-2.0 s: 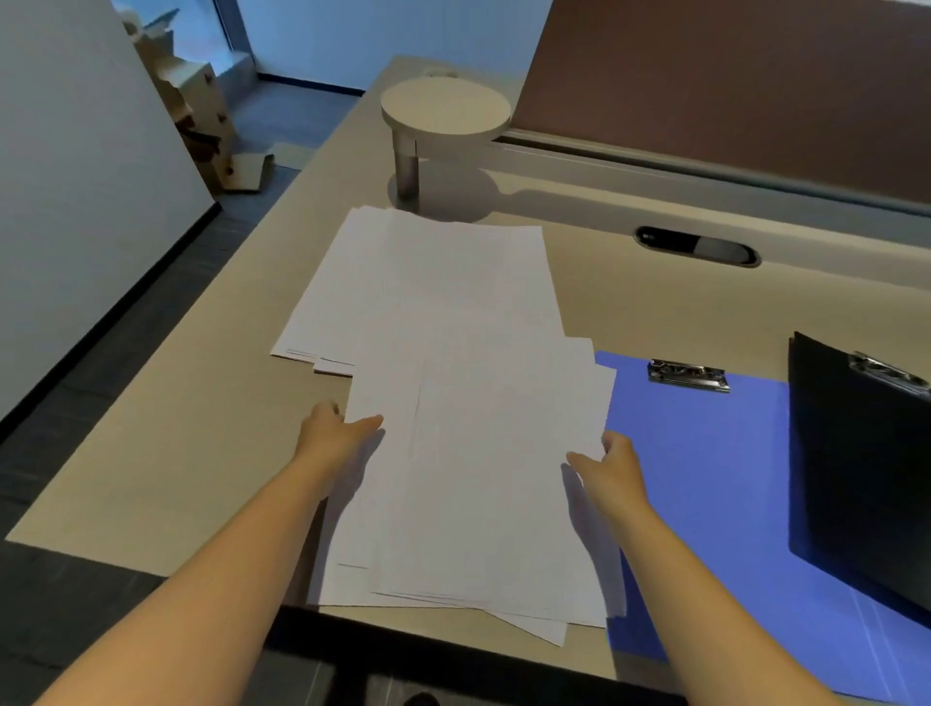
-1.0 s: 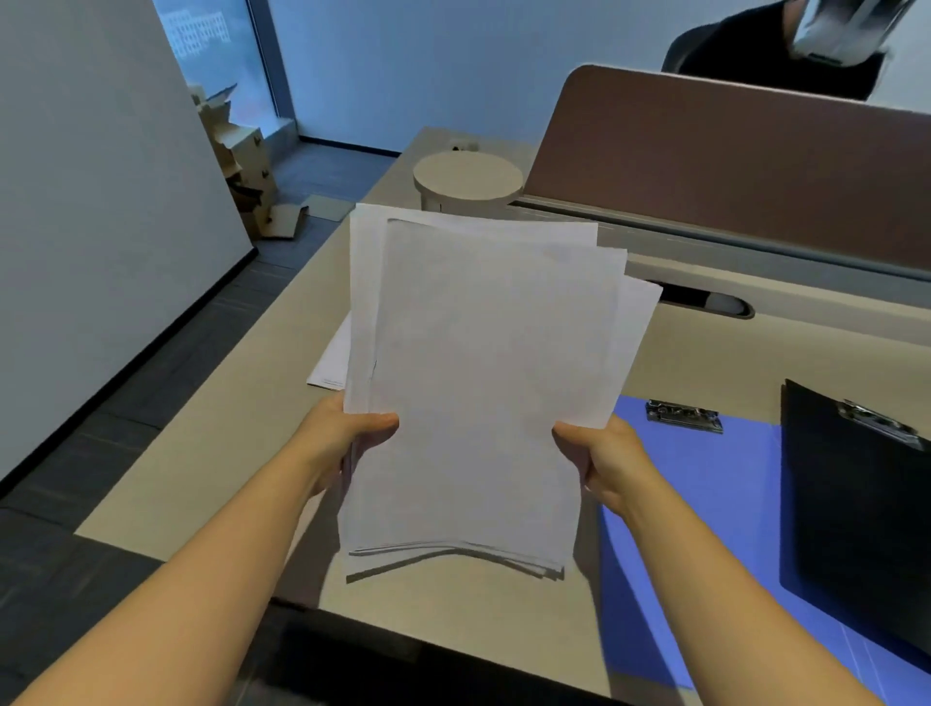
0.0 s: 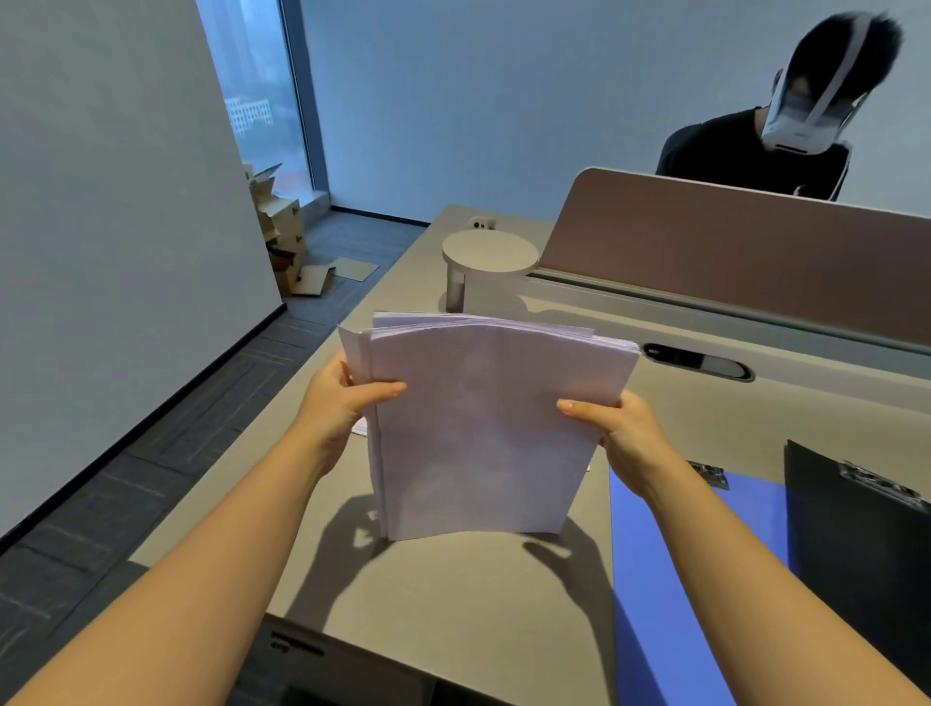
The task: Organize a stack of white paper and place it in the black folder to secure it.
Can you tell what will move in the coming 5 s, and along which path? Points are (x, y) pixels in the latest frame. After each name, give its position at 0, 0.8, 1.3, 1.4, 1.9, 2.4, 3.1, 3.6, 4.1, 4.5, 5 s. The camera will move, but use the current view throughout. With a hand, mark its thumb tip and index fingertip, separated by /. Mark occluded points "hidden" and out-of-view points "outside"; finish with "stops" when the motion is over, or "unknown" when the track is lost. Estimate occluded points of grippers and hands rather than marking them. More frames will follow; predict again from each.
stack of white paper: (483, 429) (487, 423) (443, 460) (442, 469) (475, 475) (472, 445) (475, 435) (490, 465) (741, 542) outside outside
left hand: (405, 383)/(392, 346) (425, 397)/(414, 365) (431, 372)/(437, 368) (447, 392)/(449, 393) (374, 398)/(288, 391) (371, 393)/(362, 380) (376, 435)/(370, 417) (408, 464)/(408, 442) (587, 494)/(590, 479) outside outside
right hand: (554, 401)/(556, 380) (555, 385)/(560, 359) (562, 407)/(567, 388) (544, 430)/(540, 409) (571, 438)/(565, 424) (585, 441)/(578, 410) (580, 452)/(577, 460) (539, 512)/(529, 505) (823, 594)/(822, 559) outside outside

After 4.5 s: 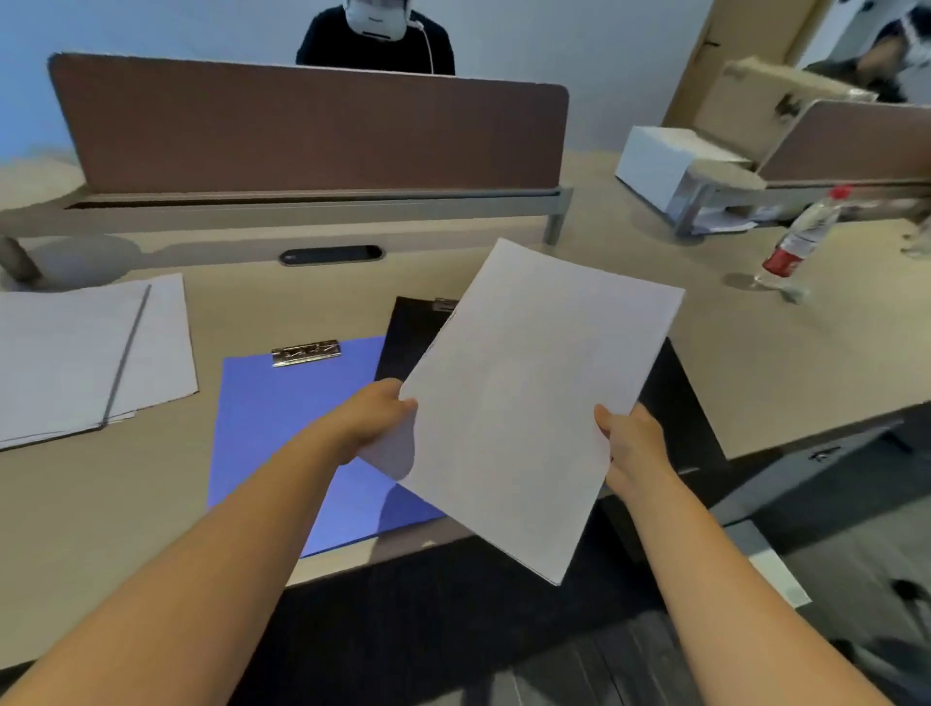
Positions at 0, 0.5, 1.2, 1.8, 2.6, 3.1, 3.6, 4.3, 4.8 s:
stack of white paper: (521, 396) (611, 432) (627, 420) (602, 410) (601, 415) (599, 420) (604, 420) (601, 407) (601, 407)
black folder: (422, 342) (422, 342) (422, 342) (422, 342) (422, 342) (570, 358) (571, 359) (538, 391) (538, 391)
left hand: (415, 400)/(415, 410) (515, 398)/(516, 404) (567, 408)/(566, 420) (557, 418)/(551, 431) (551, 426)/(552, 422) (548, 343)/(539, 337) (556, 337)/(563, 340) (570, 399)/(522, 356) (565, 396)/(522, 357)
right hand: (591, 406)/(590, 390) (680, 428)/(680, 423) (687, 408)/(683, 409) (655, 383)/(653, 382) (637, 384)/(617, 368) (604, 389)/(595, 356) (604, 390)/(595, 355) (599, 382)/(588, 351) (600, 378)/(588, 351)

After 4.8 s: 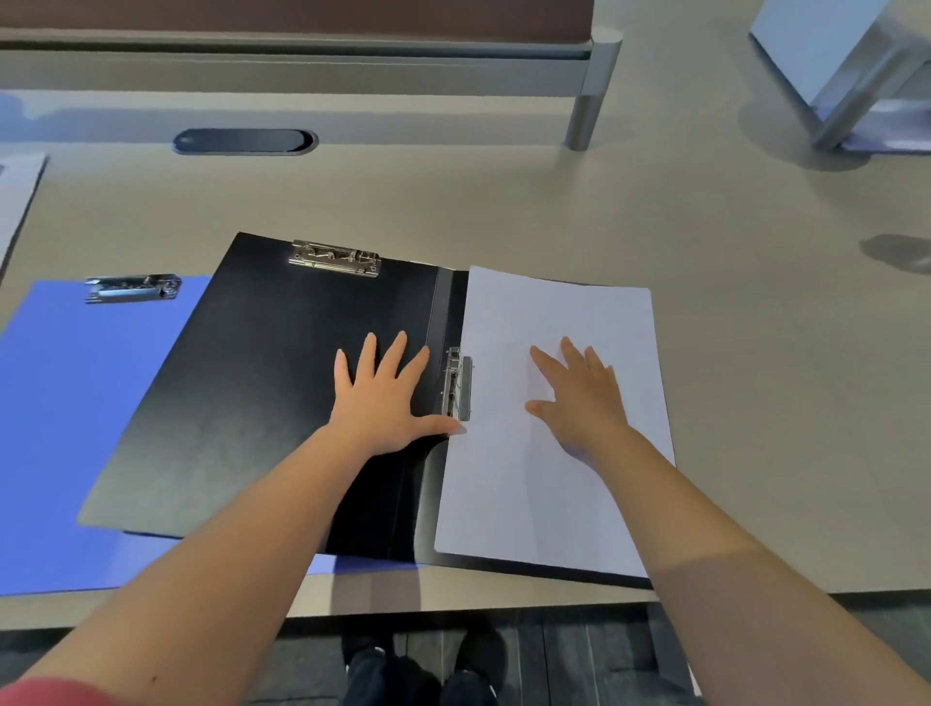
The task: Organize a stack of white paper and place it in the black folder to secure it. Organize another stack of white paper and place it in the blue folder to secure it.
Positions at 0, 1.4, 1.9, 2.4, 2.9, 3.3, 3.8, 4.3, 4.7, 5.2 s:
black folder: (396, 408) (485, 390) (539, 410) (565, 352) (573, 257) (572, 250) (586, 231) (586, 231) hidden hidden
left hand: (458, 417)/(423, 339) (337, 440)/(365, 445) (427, 483)/(431, 474) (464, 414)/(483, 416) (503, 275)/(495, 262) (507, 253)/(496, 245) (305, 251)/(326, 251) outside outside outside
right hand: (531, 394)/(535, 341) (478, 498)/(480, 428) (676, 540)/(667, 573) (695, 466)/(685, 458) (659, 327)/(661, 315) (636, 294)/(670, 287) (460, 266)/(445, 268) outside outside outside

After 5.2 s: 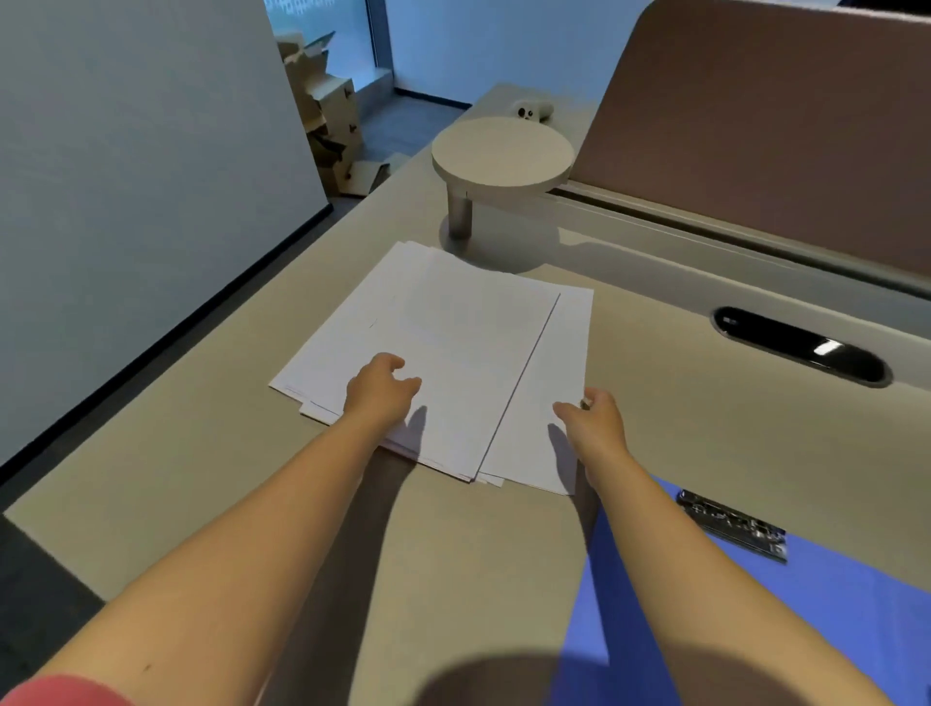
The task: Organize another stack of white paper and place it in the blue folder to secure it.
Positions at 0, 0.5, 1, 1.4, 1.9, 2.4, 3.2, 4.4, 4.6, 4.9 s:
stack of white paper: (444, 361) (442, 362) (406, 344) (398, 348) (365, 274) (325, 251) (317, 267) (376, 298) (359, 315) (372, 339)
left hand: (413, 373)/(396, 358) (369, 357)/(313, 325) (350, 347)/(321, 332) (333, 357)/(345, 346) (278, 331)/(294, 304) (259, 205)/(256, 179) (269, 170)/(278, 168) (272, 295)/(274, 283) (271, 302)/(268, 287) (284, 350)/(285, 334)
right hand: (550, 401)/(573, 390) (527, 376)/(573, 372) (461, 359)/(468, 353) (473, 358)/(492, 358) (439, 310)/(449, 290) (394, 235)/(393, 198) (375, 179)/(403, 111) (465, 351)/(508, 361) (422, 366)/(436, 394) (445, 387)/(444, 375)

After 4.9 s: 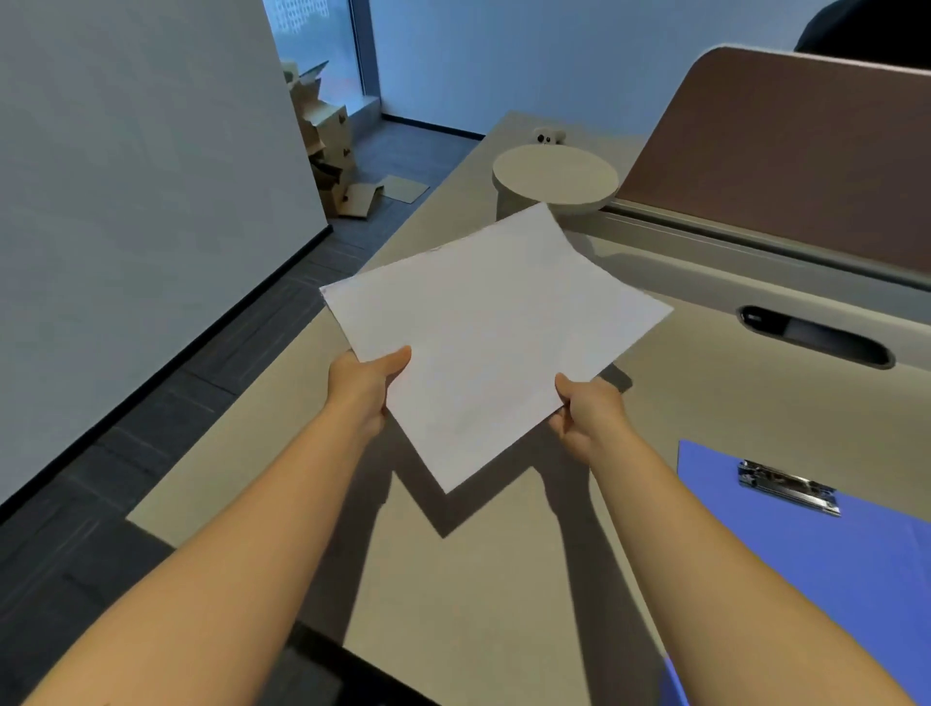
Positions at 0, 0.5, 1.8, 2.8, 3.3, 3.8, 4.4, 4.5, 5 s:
stack of white paper: (483, 342) (737, 477) outside outside outside outside stops
left hand: (409, 354)/(397, 340) (549, 488)/(558, 469) outside outside outside outside outside/(920, 620) outside/(916, 619) outside/(915, 628)
right hand: (549, 383)/(543, 372) (844, 503)/(847, 491) outside outside outside outside outside outside outside

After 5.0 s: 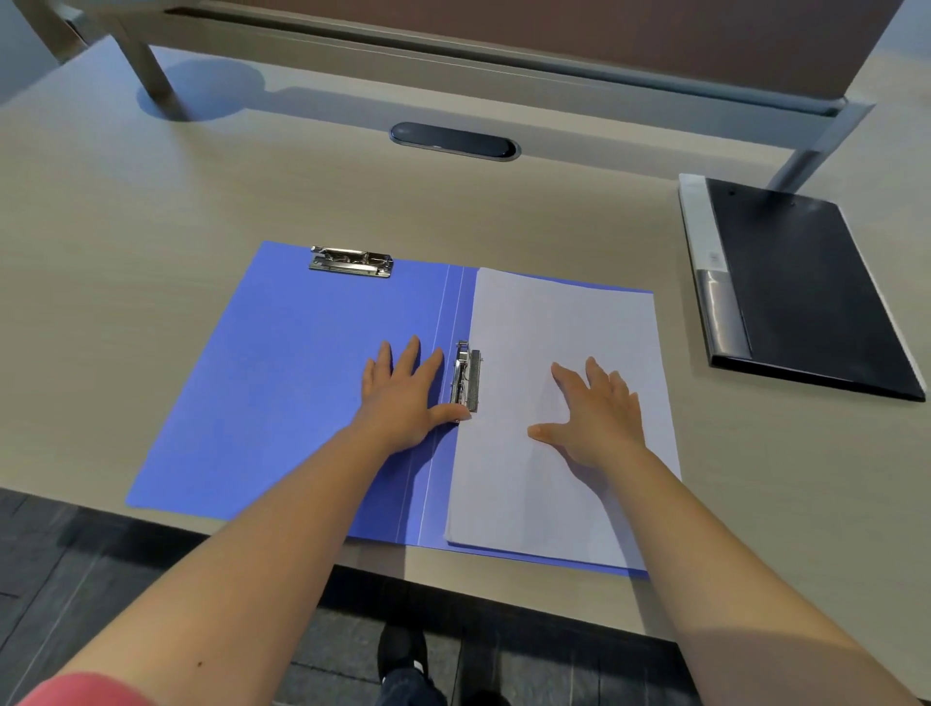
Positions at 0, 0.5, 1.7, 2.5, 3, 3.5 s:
blue folder: (429, 399) (429, 399) (488, 374) (566, 377) (743, 323) (786, 288)
left hand: (463, 401)/(435, 343) (245, 448)/(195, 428) (417, 359)/(431, 354) (485, 413)/(476, 417) (672, 344)/(644, 348) (743, 307)/(704, 311)
right hand: (530, 421)/(556, 360) (416, 454)/(418, 422) (533, 364)/(515, 373) (666, 469)/(657, 457) (851, 410)/(850, 421) (895, 371)/(886, 372)

